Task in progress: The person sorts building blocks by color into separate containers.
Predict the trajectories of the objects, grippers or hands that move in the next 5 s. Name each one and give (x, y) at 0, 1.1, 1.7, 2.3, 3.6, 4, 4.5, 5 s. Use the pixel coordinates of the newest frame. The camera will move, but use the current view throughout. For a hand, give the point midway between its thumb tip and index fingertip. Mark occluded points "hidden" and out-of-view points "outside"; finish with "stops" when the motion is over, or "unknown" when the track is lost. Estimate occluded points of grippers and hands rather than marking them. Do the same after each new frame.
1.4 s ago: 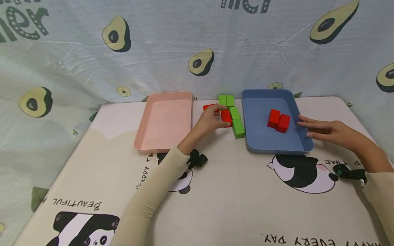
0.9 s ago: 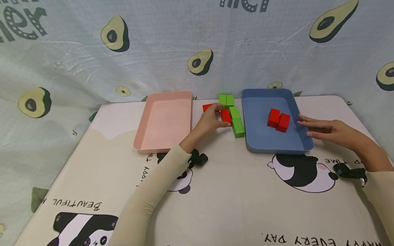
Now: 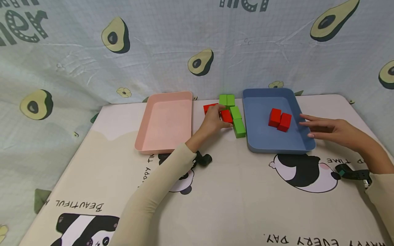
red rectangular block: (227, 117) (228, 111) (233, 109) (238, 110) (244, 112) (245, 112) (247, 112) (252, 115)
left hand: (226, 116) (228, 111) (234, 109) (239, 110) (245, 111) (246, 113) (248, 113) (253, 115)

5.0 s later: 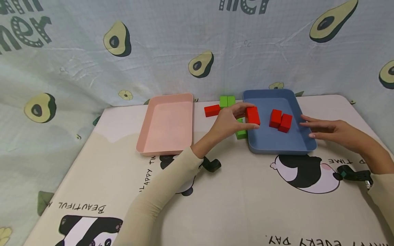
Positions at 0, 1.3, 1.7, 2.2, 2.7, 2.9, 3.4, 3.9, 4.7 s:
red rectangular block: (252, 116) (261, 118) (265, 118) (270, 118) (277, 120) (279, 121) (282, 125) (285, 125) (286, 129)
left hand: (253, 117) (263, 118) (266, 119) (272, 118) (278, 121) (279, 123) (283, 125) (286, 125) (287, 129)

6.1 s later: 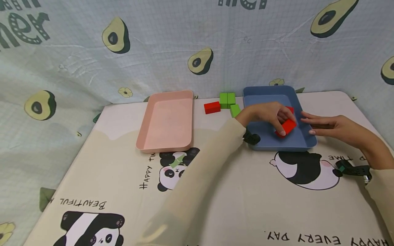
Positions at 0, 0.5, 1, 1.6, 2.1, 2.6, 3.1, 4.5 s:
red rectangular block: (212, 107) (212, 107) (212, 107) (212, 107) (212, 107) (214, 109) (215, 112) (233, 112)
left hand: (288, 128) (288, 126) (291, 120) (234, 99) (215, 101) (213, 107) (214, 112) (235, 113)

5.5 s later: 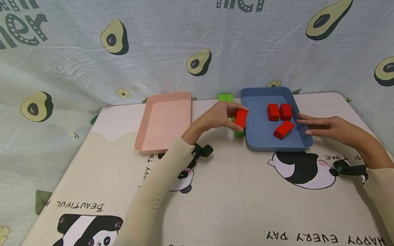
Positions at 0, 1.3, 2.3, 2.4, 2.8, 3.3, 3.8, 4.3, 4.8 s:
red rectangular block: (241, 120) (245, 119) (252, 118) (253, 118) (255, 117) (259, 118) (262, 116) (265, 115) (268, 116)
left hand: (243, 122) (247, 121) (253, 120) (254, 120) (256, 119) (261, 119) (263, 117) (266, 115) (269, 116)

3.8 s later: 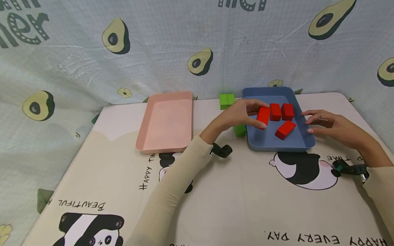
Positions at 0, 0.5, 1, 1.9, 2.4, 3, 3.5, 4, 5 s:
red rectangular block: (263, 116) (266, 115) (269, 116) (271, 117) (273, 116) (273, 121) (275, 122) (276, 121) (278, 120)
left hand: (264, 117) (268, 115) (271, 115) (273, 117) (275, 117) (275, 120) (277, 120) (278, 120) (280, 119)

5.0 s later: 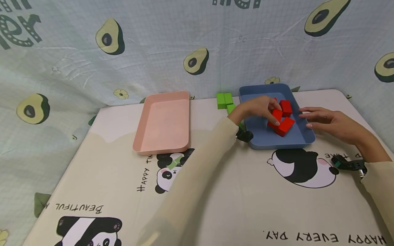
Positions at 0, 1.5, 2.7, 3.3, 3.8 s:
left hand: (278, 117) (278, 117) (222, 116) (182, 126) (157, 127)
right hand: (301, 122) (300, 122) (300, 123) (294, 127) (268, 133)

